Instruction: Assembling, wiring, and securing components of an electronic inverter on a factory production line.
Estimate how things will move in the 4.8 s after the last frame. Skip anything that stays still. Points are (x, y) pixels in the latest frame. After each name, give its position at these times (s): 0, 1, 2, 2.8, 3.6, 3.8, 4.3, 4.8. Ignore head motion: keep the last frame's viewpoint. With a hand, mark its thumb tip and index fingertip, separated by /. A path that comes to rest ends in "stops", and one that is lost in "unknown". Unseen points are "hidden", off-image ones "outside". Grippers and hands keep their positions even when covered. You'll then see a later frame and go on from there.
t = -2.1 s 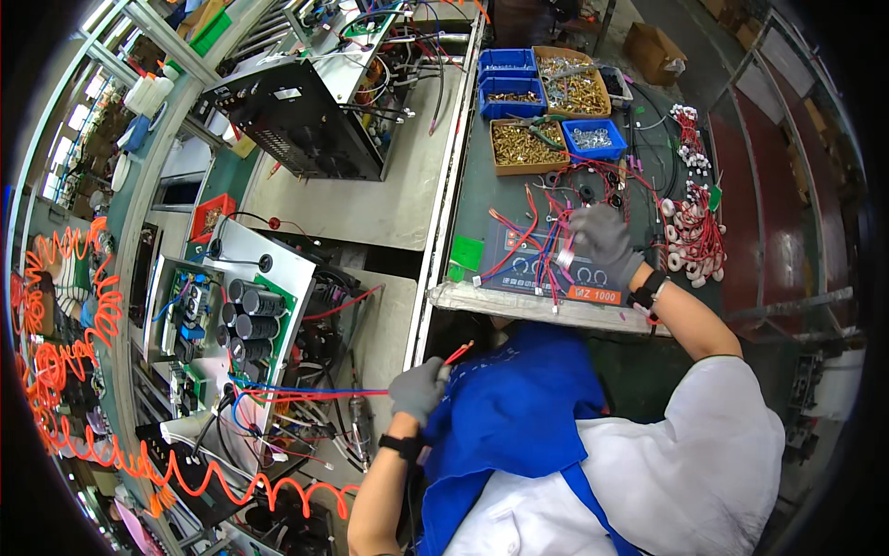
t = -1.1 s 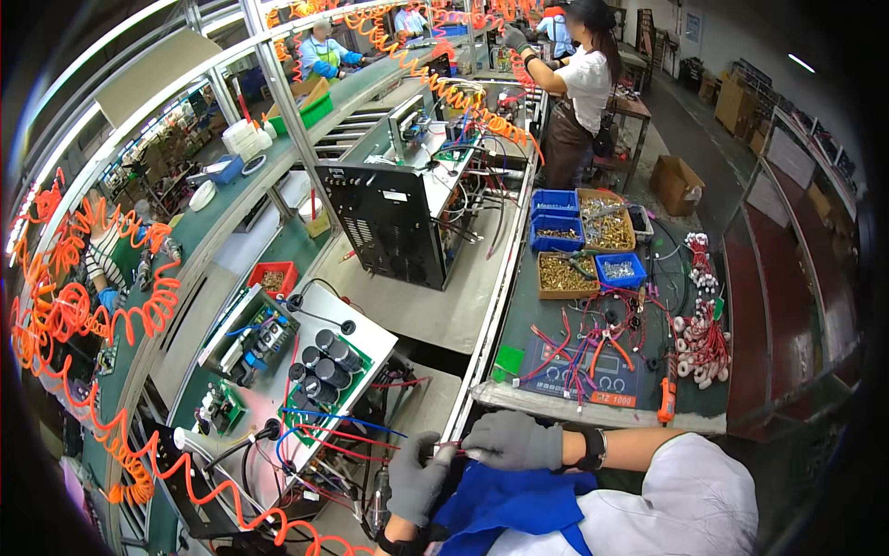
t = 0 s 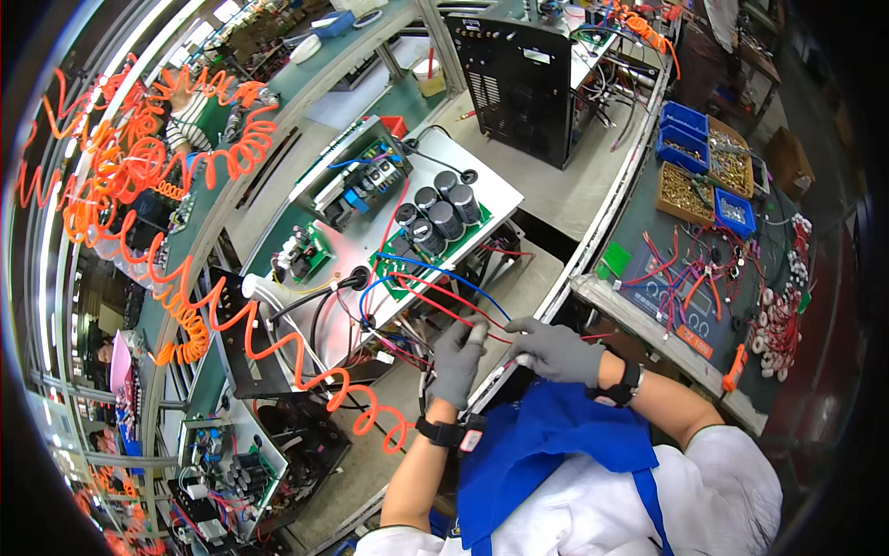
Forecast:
thin red and blue wire harness with white connector: (556, 347) (586, 359) (578, 346) (539, 352) (519, 398) (519, 401) (529, 394) (526, 402)
thick red and blue inverter lead wires: (444, 299) (484, 311) (457, 313) (450, 313) (453, 324) stops
left hand: (484, 328)/(483, 320) (466, 351)/(476, 359) (541, 355)/(551, 356) (528, 351)/(534, 355) (535, 364)/(553, 355) (535, 364)/(553, 356) (542, 378)/(555, 377) (538, 386)/(553, 388)
right hand: (523, 361)/(517, 357) (584, 367)/(579, 362) (549, 383)/(551, 373) (558, 360)/(554, 351) (569, 344)/(556, 337) (565, 345)/(555, 334) (553, 359)/(542, 349) (545, 362)/(540, 358)

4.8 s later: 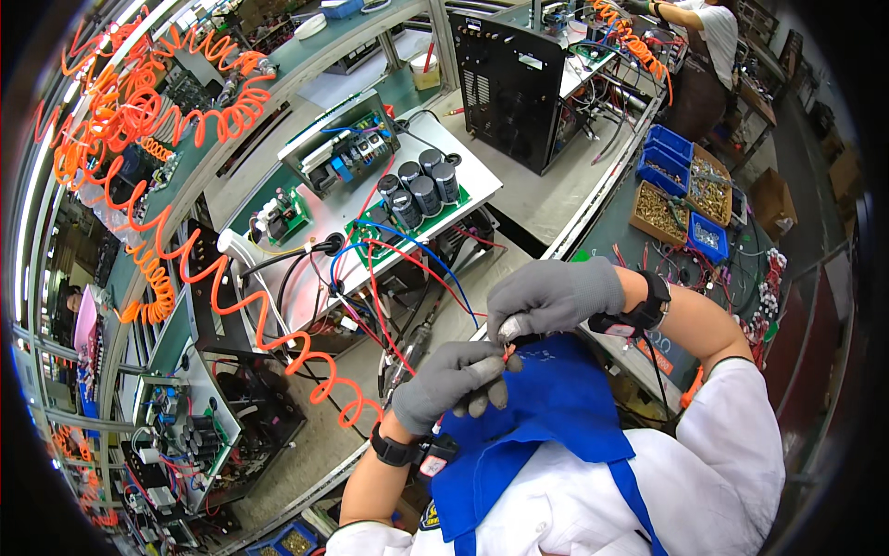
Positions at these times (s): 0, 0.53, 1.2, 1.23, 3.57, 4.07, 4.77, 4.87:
thin red and blue wire harness with white connector: (486, 378) (474, 391) (477, 371) (477, 370) (449, 394) (440, 385) (456, 354) (470, 361)
thick red and blue inverter lead wires: (424, 282) (421, 278) (417, 272) (416, 272) (405, 274) (401, 278) (407, 260) (415, 257)
left hand: (499, 362)/(514, 368) (496, 366)/(509, 371) (479, 362)/(492, 360) (477, 360)/(488, 356) (443, 346)/(461, 355) (400, 341)/(423, 344) (435, 269)/(442, 272) (446, 271)/(450, 272)
right hand: (508, 338)/(503, 335) (508, 341)/(493, 343) (490, 338)/(480, 345) (489, 337)/(477, 342) (471, 337)/(464, 324) (468, 377)/(457, 379) (488, 347)/(484, 343) (488, 344)/(482, 338)

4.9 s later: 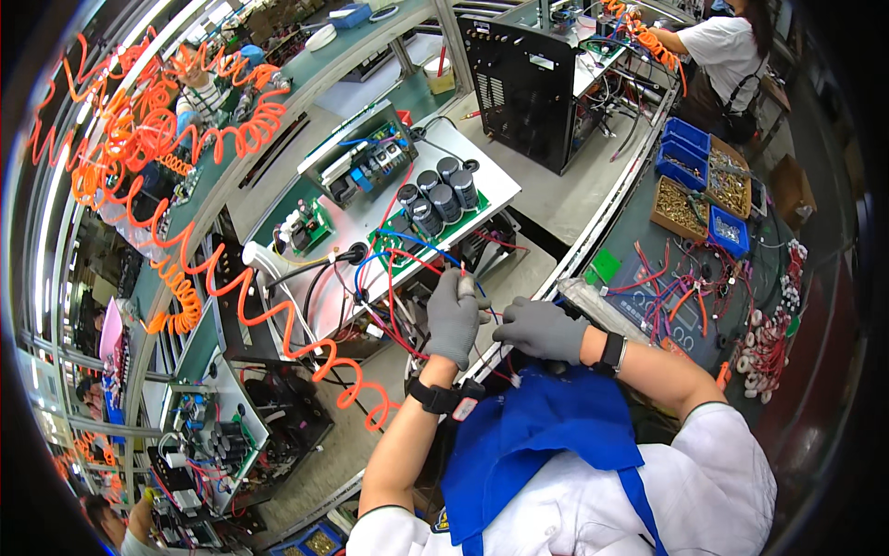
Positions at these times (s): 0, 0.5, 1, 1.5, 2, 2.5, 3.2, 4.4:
thin red and blue wire harness with white connector: (493, 364) (510, 358) (526, 394) (510, 347) (482, 317) (556, 363) (519, 374) (505, 374)
thick red and blue inverter lead wires: (438, 264) (423, 265) (421, 296) (431, 274) (416, 262) (452, 286) (424, 293) (421, 299)
left hand: (468, 276)/(472, 277) (465, 282)/(481, 285) (430, 327)/(444, 330) (417, 326)/(435, 327) (436, 342)/(457, 342) (578, 326)/(576, 317) (517, 306)/(522, 317) (522, 343)/(521, 351)
right hand: (511, 347)/(505, 342) (525, 325)/(514, 312) (579, 344)/(567, 338) (492, 295)/(482, 279) (463, 271)/(462, 261) (584, 353)/(578, 342) (523, 348)/(521, 343) (551, 330)/(542, 323)

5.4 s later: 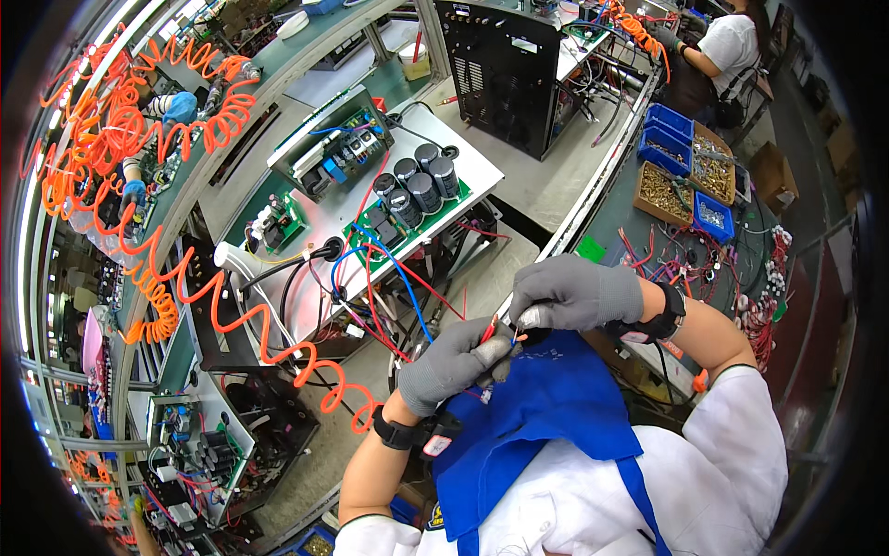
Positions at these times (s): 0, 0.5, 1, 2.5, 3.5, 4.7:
thin red and blue wire harness with white connector: (489, 378) (485, 383) (486, 381) (477, 394) (460, 386) (528, 335)
thick red and blue inverter lead wires: (406, 295) (407, 295) (408, 293) (388, 293) (383, 292) (394, 304)
left hand: (509, 341)/(510, 359) (504, 341)/(506, 356) (501, 346)/(503, 351) (477, 335)/(478, 338) (444, 330)/(459, 339) (502, 339)/(497, 332)
right hand: (528, 329)/(517, 319) (528, 322)/(523, 318) (518, 328)/(510, 326) (510, 334)/(503, 313) (480, 337)/(458, 318) (566, 332)/(563, 326)

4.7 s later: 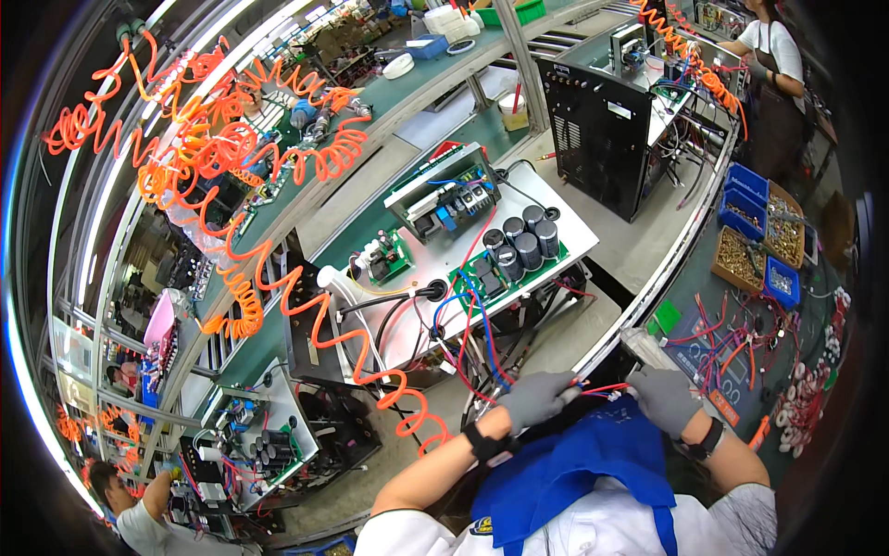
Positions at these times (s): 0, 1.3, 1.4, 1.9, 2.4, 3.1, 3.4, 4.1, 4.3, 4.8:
thin red and blue wire harness with white connector: (600, 391) (577, 414) (582, 416) (566, 405) (581, 396) (588, 395) (587, 397) (567, 389) (568, 392) (562, 405)
thick red and blue inverter lead wires: (483, 347) (481, 355) (479, 351) (482, 350) (488, 354) (488, 354) (487, 354) (478, 361) (481, 350) (465, 362)
left hand: (576, 392)/(573, 385) (572, 393)/(569, 404) (563, 381)/(564, 390) (559, 379)/(561, 391) (579, 382)/(577, 393) (587, 394)/(585, 399) (583, 407)/(584, 406) (565, 397)/(566, 387) (569, 397)/(571, 393) (554, 408)/(560, 397)
right hand: (635, 391)/(633, 386) (602, 392)/(601, 383) (611, 389)/(612, 378) (606, 393)/(602, 384) (615, 396)/(609, 386) (613, 386)/(609, 375) (606, 381)/(603, 372) (584, 386)/(576, 379) (582, 395)/(574, 373) (580, 378)/(573, 392)

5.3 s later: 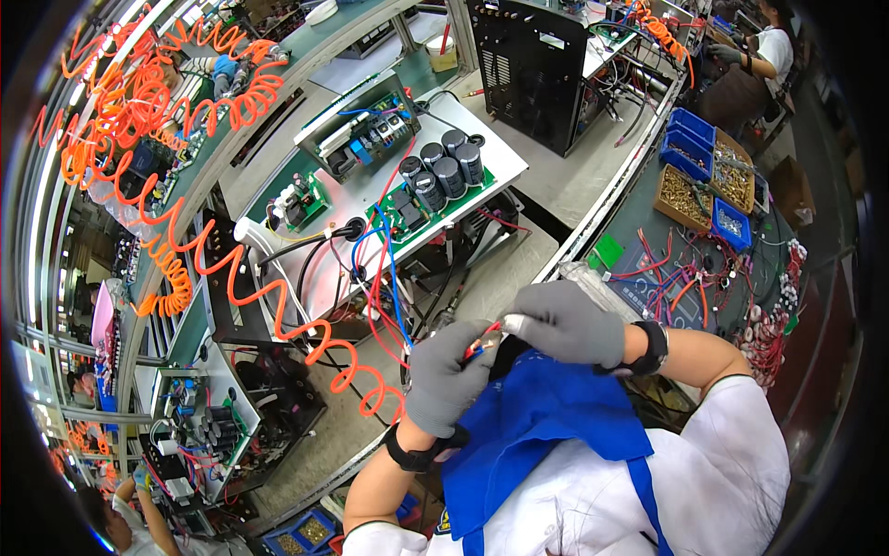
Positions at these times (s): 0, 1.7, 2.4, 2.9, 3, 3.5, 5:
thick red and blue inverter lead wires: (389, 295) (392, 270) hidden hidden hidden (397, 276) (396, 251)
white circuit breaker with wires: hidden hidden outside outside outside hidden (429, 135)
left hand: (491, 342)/(490, 327) (408, 333)/(365, 290) outside outside outside outside (399, 268)/(415, 267)
right hand: (508, 318)/(498, 308) (453, 305)/(445, 293) (371, 322)/(386, 329) (371, 312)/(381, 321) (369, 294)/(378, 305) (414, 304)/(410, 313) (444, 315)/(433, 296)

